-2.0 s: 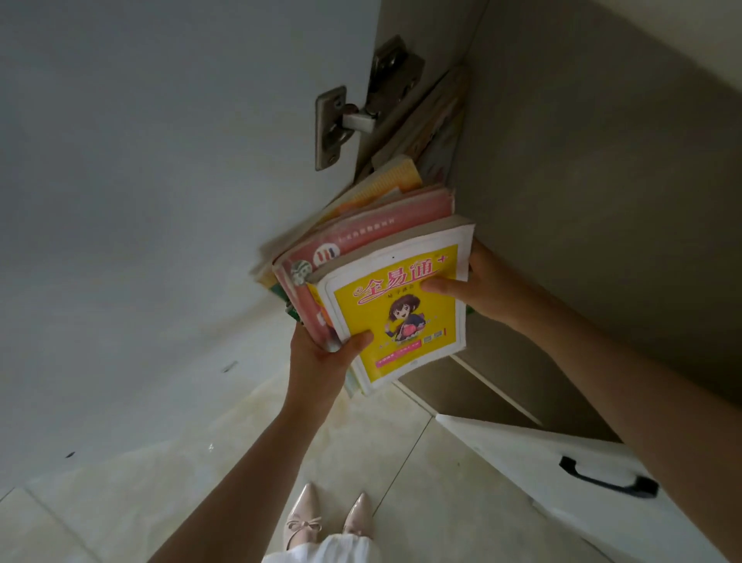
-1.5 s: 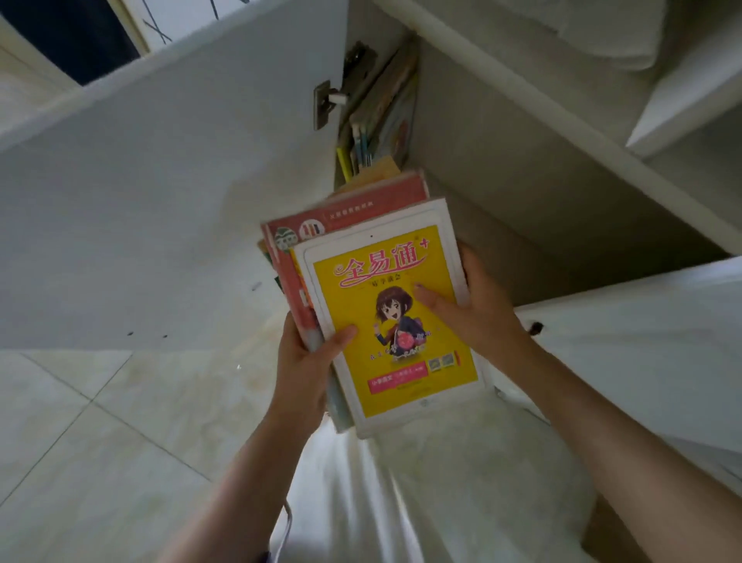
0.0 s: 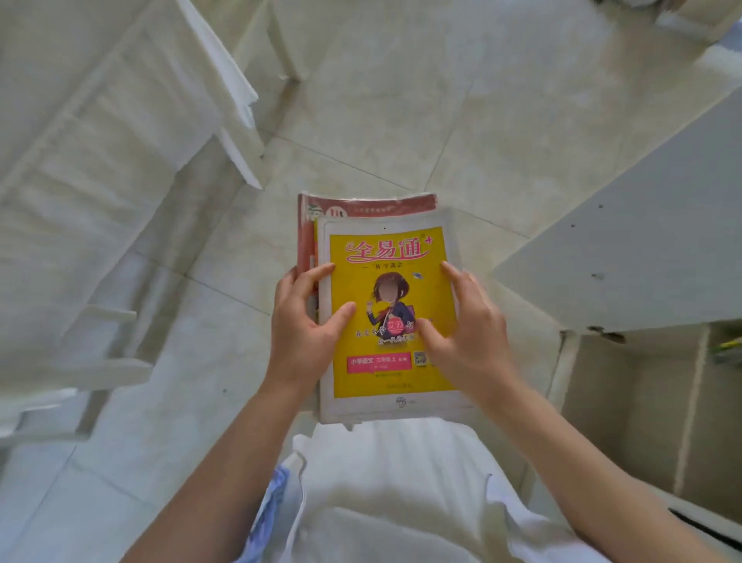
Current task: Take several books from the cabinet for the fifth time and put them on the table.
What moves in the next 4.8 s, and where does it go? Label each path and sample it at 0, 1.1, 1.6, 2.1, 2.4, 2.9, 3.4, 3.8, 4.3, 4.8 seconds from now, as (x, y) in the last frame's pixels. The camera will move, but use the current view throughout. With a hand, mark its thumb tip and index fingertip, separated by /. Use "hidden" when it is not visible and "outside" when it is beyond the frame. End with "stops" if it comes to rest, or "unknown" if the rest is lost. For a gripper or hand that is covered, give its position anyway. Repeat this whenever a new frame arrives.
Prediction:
stack of books with yellow and white cover: (383, 311) (20, 124) outside outside outside outside outside outside outside outside
left hand: (353, 301)/(334, 263) outside outside outside outside outside outside outside outside outside
right hand: (414, 318)/(444, 261) (41, 98)/(21, 50) outside outside outside outside outside outside outside outside

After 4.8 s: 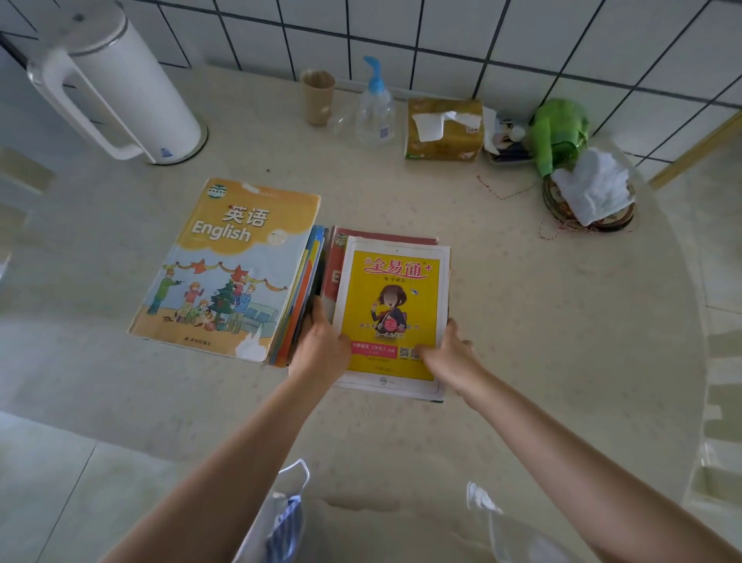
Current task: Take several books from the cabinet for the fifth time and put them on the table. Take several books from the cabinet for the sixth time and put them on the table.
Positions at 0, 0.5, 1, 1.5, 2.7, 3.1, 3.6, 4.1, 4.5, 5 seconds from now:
left hand: (344, 332)/(318, 296) (364, 356)/(350, 316) (427, 448)/(444, 425) outside outside unknown
right hand: (415, 345)/(437, 326) (434, 367)/(465, 330) (485, 497)/(508, 456) outside unknown

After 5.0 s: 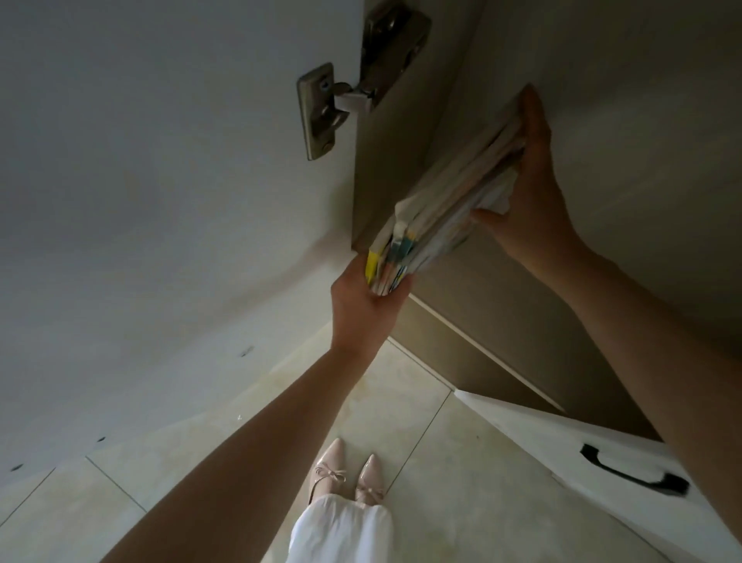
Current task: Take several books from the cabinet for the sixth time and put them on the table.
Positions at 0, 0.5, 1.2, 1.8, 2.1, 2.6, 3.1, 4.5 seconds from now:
stack of books with 'A Seaside Shock' cover: (441, 203) (416, 243) (400, 266) (412, 554) outside hidden hidden hidden
left hand: (411, 271)/(390, 256) (373, 306)/(366, 265) (372, 330)/(353, 281) outside/(274, 561) outside unknown
right hand: (463, 215)/(528, 99) (453, 264)/(456, 219) (447, 296)/(453, 244) outside/(559, 524) outside unknown

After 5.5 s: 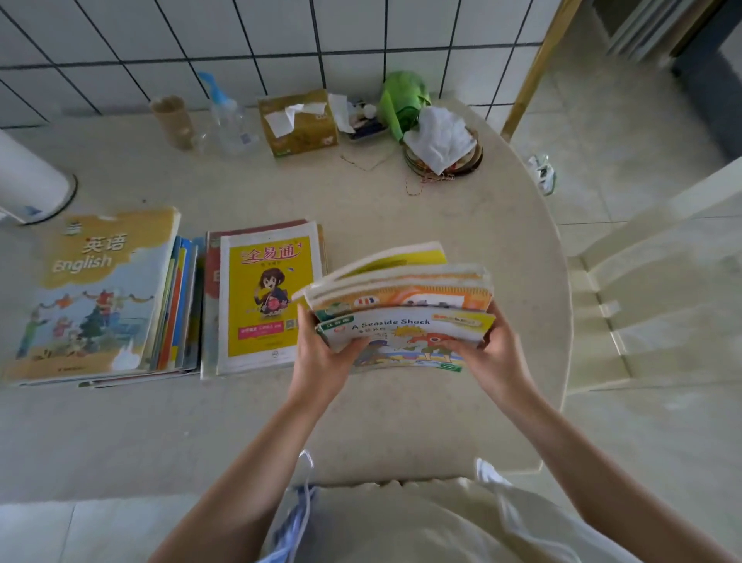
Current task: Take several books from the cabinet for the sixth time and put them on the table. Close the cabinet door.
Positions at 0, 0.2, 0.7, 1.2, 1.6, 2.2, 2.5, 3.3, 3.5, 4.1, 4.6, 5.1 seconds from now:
stack of books with 'A Seaside Shock' cover: (400, 316) (418, 325) (420, 346) (422, 339) (422, 325) (308, 287) (282, 291) (272, 293) (272, 293) (272, 293) (272, 293) hidden
left hand: (365, 340)/(336, 301) (374, 348)/(351, 318) (380, 362)/(369, 327) (383, 355)/(368, 333) (387, 358)/(374, 331) (261, 282)/(244, 282) (236, 279)/(212, 274) (225, 291)/(196, 275) (252, 290)/(235, 261) (393, 391)/(407, 371) outside outside
right hand: (442, 341)/(456, 308) (449, 345)/(466, 317) (455, 370)/(455, 308) (450, 364)/(446, 341) (448, 349)/(450, 317) (328, 280)/(331, 275) (295, 279)/(296, 269) (314, 274)/(323, 273) (349, 302)/(353, 283) (436, 456)/(450, 429) outside outside

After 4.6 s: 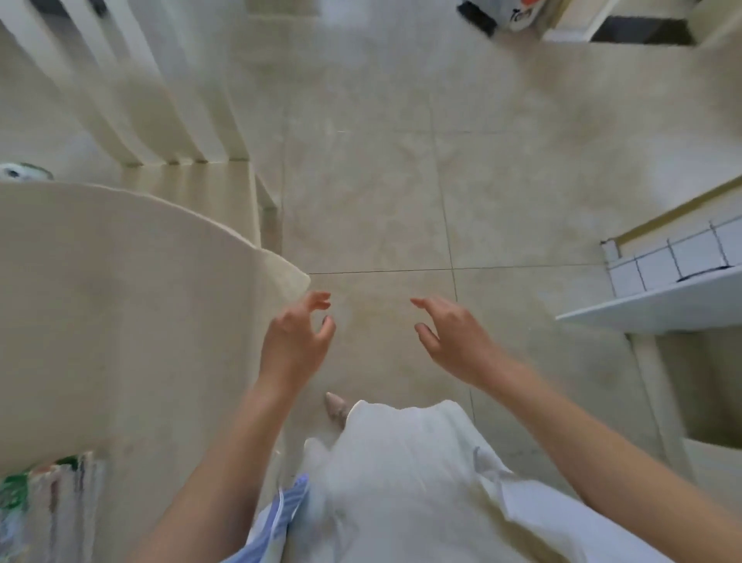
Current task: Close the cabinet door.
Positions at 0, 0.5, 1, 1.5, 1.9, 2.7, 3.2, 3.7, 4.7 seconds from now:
white cabinet door with black handle: (672, 304) (672, 304) (672, 304) (672, 304) outside outside outside outside outside
left hand: (327, 318)/(328, 297) (601, 343)/(595, 339) outside outside outside outside outside outside outside
right hand: (420, 324)/(413, 299) (674, 420)/(666, 393) outside outside outside outside outside outside outside

